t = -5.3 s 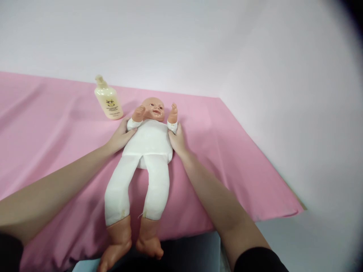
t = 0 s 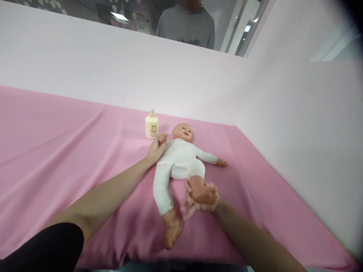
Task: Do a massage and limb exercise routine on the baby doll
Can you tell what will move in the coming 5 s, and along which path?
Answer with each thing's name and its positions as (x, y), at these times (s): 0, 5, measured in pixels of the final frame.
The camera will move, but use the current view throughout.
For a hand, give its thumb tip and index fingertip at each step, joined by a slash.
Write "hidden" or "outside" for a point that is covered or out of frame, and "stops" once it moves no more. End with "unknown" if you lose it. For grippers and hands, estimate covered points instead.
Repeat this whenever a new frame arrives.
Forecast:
left hand: (168, 142)/(166, 140) (172, 152)/(176, 146)

